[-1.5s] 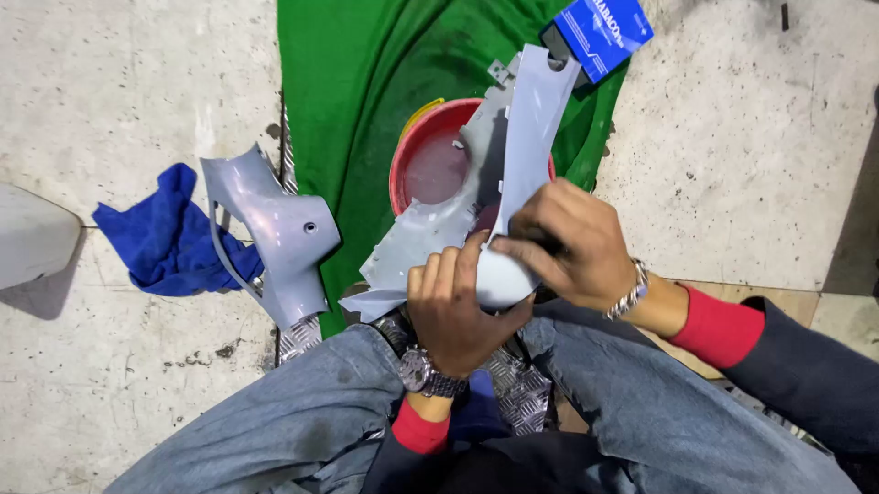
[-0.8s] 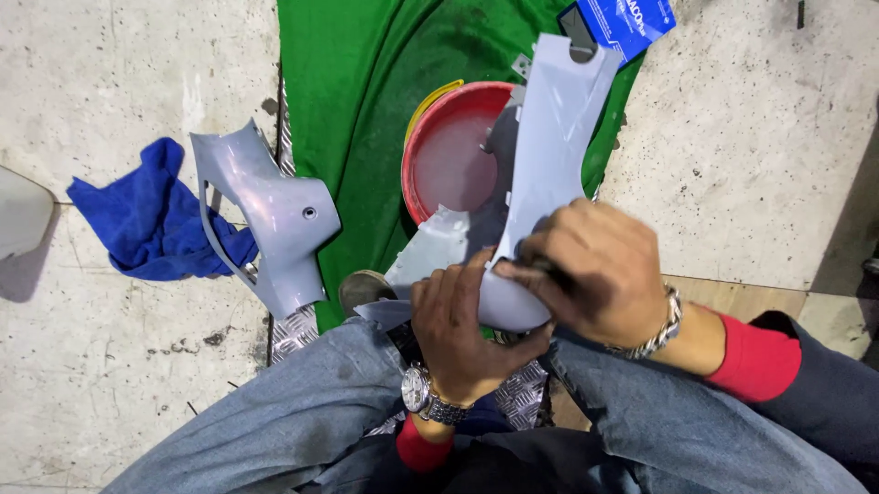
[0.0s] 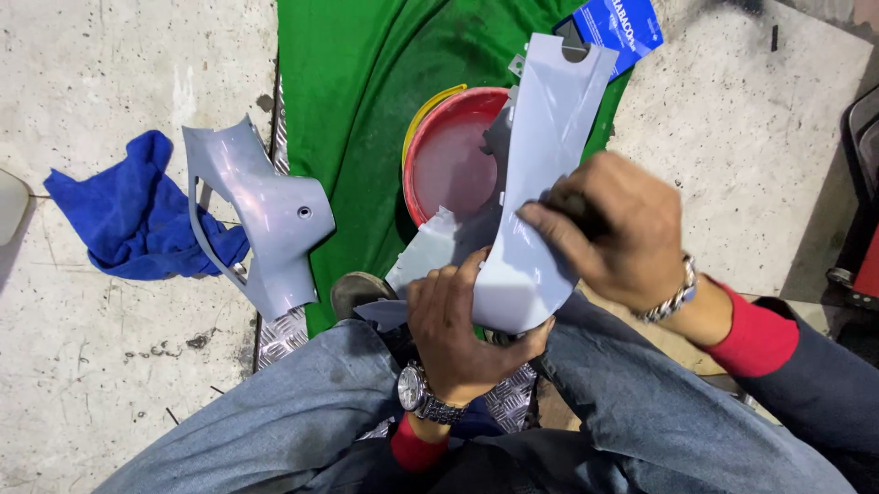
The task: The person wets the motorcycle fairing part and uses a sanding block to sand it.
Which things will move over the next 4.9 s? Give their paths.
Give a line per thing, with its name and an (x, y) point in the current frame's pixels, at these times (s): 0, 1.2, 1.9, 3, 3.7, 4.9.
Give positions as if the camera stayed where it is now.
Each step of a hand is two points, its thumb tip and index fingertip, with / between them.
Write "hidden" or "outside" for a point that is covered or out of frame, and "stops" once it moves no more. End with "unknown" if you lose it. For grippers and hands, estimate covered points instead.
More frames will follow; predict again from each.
long gray fairing with white patch: (529, 226) (538, 252) (532, 242) (529, 243) (542, 238) (529, 165)
small dark sanding block: (574, 211) (617, 284) (582, 236) (589, 193) (549, 310) (554, 170)
left hand: (550, 315)/(485, 256) (561, 332)/(501, 265) (569, 321)/(503, 256) (554, 313)/(493, 249) (499, 318)/(502, 235) (518, 251)/(505, 130)
right hand: (521, 214)/(560, 205) (572, 298)/(569, 276) (545, 230)/(560, 228) (548, 213)/(578, 155) (498, 371)/(531, 308) (518, 208)/(543, 139)

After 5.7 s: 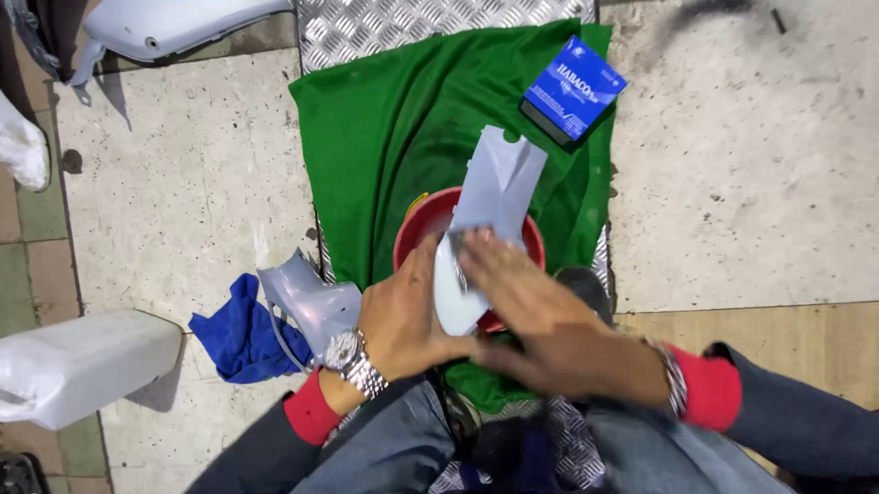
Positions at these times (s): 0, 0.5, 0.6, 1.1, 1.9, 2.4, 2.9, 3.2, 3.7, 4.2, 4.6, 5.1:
long gray fairing with white patch: (474, 233) (469, 244) (466, 246) (429, 226) (433, 224) (454, 230) (469, 257) (470, 260) (469, 263) (473, 256) (464, 255) (449, 242)
small dark sanding block: (470, 255) (481, 181) (477, 185) (517, 233) (480, 242) (456, 249) (486, 165) (497, 172) (486, 186) (466, 223) (481, 207) (472, 244)
left hand: (496, 354)/(441, 229) (474, 335)/(433, 223) (472, 335)/(429, 222) (446, 298)/(385, 206) (452, 307)/(397, 213) (476, 330)/(420, 217) (471, 344)/(433, 230) (476, 346)/(438, 239) (478, 346)/(441, 241) (480, 344)/(444, 241) (472, 338)/(436, 225) (455, 332)/(414, 219)
right hand: (469, 349)/(461, 255) (473, 235)/(472, 169) (476, 241)/(470, 175) (547, 248)/(520, 229) (531, 262)/(510, 246) (468, 316)/(447, 252) (478, 219)/(467, 162) (471, 229)/(485, 162) (468, 241)/(471, 178) (462, 264)/(453, 214) (486, 251)/(471, 200) (482, 314)/(470, 250)

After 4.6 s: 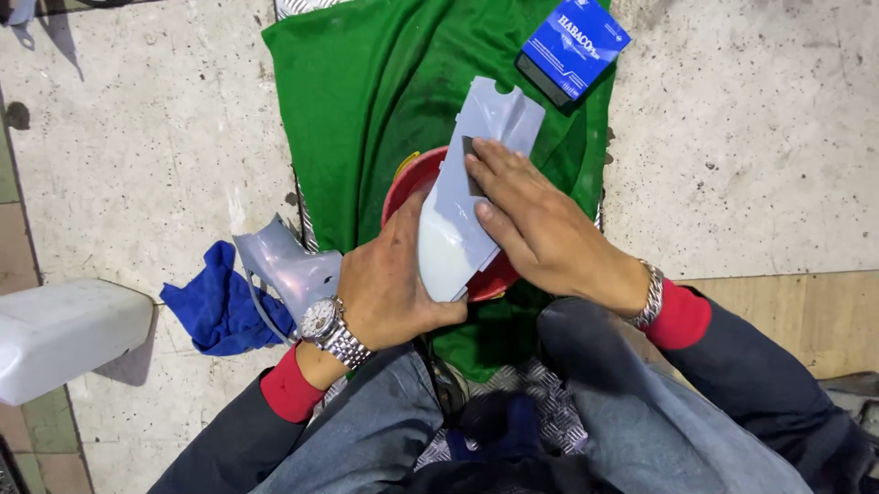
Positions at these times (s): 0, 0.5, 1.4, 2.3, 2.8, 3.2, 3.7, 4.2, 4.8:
long gray fairing with white patch: (456, 220) (440, 206) (456, 203) (459, 219) (439, 230) (439, 240) (446, 220) (460, 229) (449, 222)
small dark sanding block: (475, 165) (465, 204) hidden (484, 159) (462, 213) (460, 225) (468, 226) (495, 170) (472, 188)
left hand: (463, 306)/(426, 187) (446, 299)/(402, 180) (453, 297)/(418, 184) (462, 320)/(427, 191) (463, 309)/(407, 196) (436, 291)/(405, 191) (444, 279)/(409, 183) (443, 293)/(417, 186) (460, 265)/(408, 171)
right hand: (480, 212)/(464, 158) (475, 279)/(463, 210) (502, 160)/(514, 102) (482, 229)/(472, 158) (469, 317)/(452, 231) (468, 348)/(448, 248) (481, 344)/(452, 250) (482, 277)/(487, 177) (481, 270)/(462, 193)

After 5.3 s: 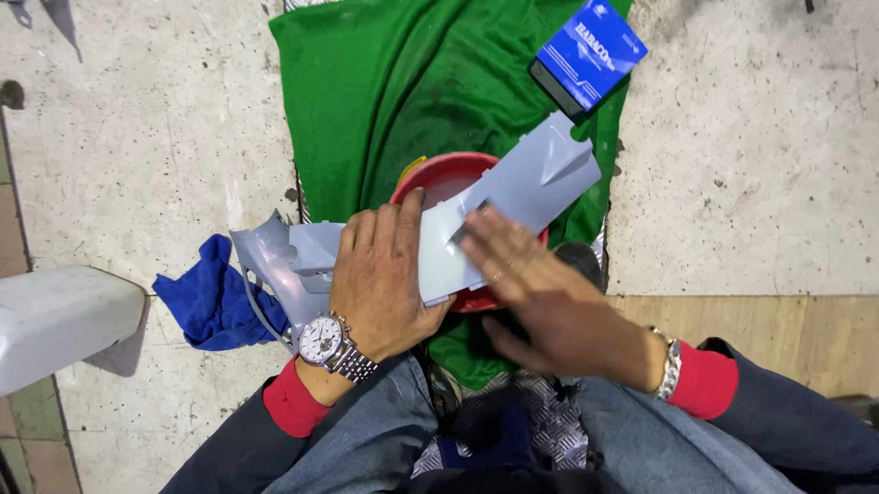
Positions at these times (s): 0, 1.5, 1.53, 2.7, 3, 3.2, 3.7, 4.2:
long gray fairing with white patch: (450, 240) (472, 233) (471, 233) (464, 241) (462, 244) (460, 245) (454, 240) (462, 236)
small dark sanding block: (472, 226) (540, 143) (540, 142) (505, 168) (508, 175) (484, 206) (483, 228) (507, 193)
left hand: (458, 286)/(419, 192) (458, 289)/(423, 190) (455, 289)/(422, 190) (436, 295)/(427, 196) (431, 297)/(425, 196) (428, 294)/(426, 198) (424, 293)/(424, 195) (431, 288)/(424, 190)
right hand: (481, 322)/(466, 244) (518, 246)/(529, 142) (518, 253)/(529, 144) (502, 250)/(505, 164) (504, 266)/(502, 174) (497, 311)/(476, 218) (477, 364)/(470, 248) (497, 296)/(503, 205)

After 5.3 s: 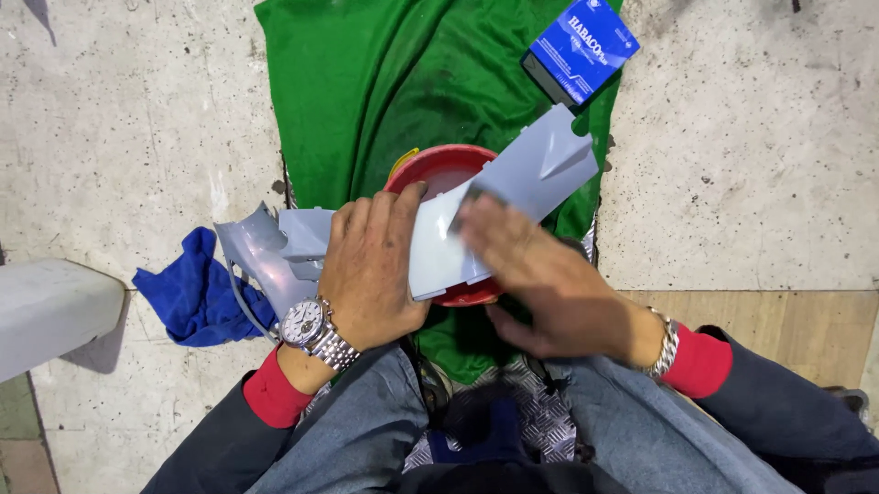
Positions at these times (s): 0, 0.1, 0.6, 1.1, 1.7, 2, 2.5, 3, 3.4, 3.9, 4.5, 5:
long gray fairing with white patch: (448, 236) (449, 238) (446, 231) (458, 229) (450, 232) (448, 231) (455, 228) (443, 239) (446, 252) (449, 262) (448, 255) (448, 254)
small dark sanding block: (471, 211) (471, 208) (471, 229) (500, 191) (479, 220) (473, 234) (492, 184) (478, 202) (481, 213) (480, 208) (486, 224) (480, 213)
left hand: (417, 289)/(421, 187) (418, 291)/(423, 186) (428, 288)/(420, 187) (429, 284)/(425, 186) (428, 288)/(427, 186) (430, 285)/(428, 187) (419, 279)/(423, 177) (405, 290)/(429, 186) (431, 287)/(433, 202) (430, 285)/(439, 204) (432, 274)/(440, 200) (431, 273)/(439, 195)
right hand: (484, 304)/(465, 232) (496, 282)/(466, 226) (484, 323)/(456, 256) (505, 281)/(489, 208) (494, 297)/(475, 238) (487, 308)/(460, 254) (490, 287)/(479, 204) (494, 303)/(474, 221) (492, 314)/(482, 229) (479, 323)/(466, 243) (483, 353)/(478, 244) (480, 325)/(474, 231)

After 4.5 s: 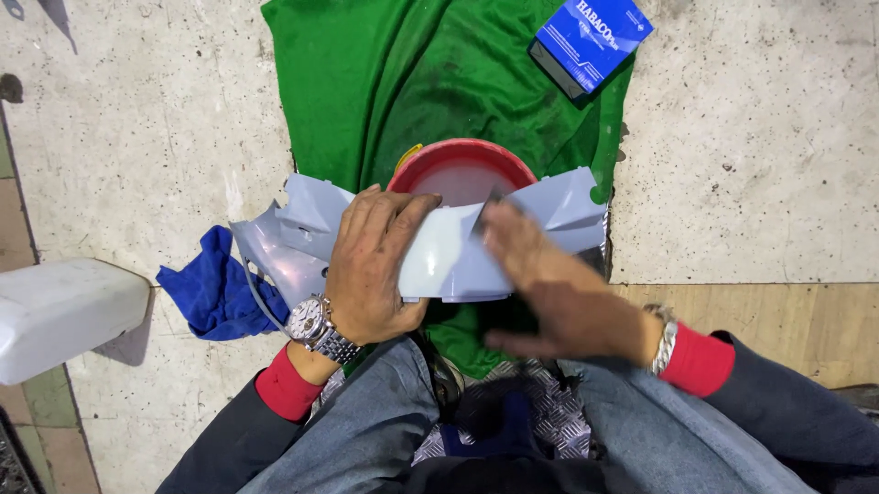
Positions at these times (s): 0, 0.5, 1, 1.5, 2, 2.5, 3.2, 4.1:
small dark sanding block: (488, 217) (482, 205) (486, 202) (461, 249) (445, 270) (449, 270) (460, 252) (465, 263)
left hand: (432, 269)/(438, 194) (431, 267)/(437, 189) (437, 267)/(436, 187) (436, 266)/(436, 191) (428, 289)/(429, 200) (429, 288)/(431, 198) (434, 281)/(431, 196) (437, 277)/(431, 196)
right hand: (487, 347)/(479, 238) (484, 319)/(474, 224) (490, 307)/(479, 220) (480, 344)/(451, 267) (475, 385)/(431, 304) (470, 387)/(439, 300) (483, 339)/(454, 272) (486, 340)/(455, 289)

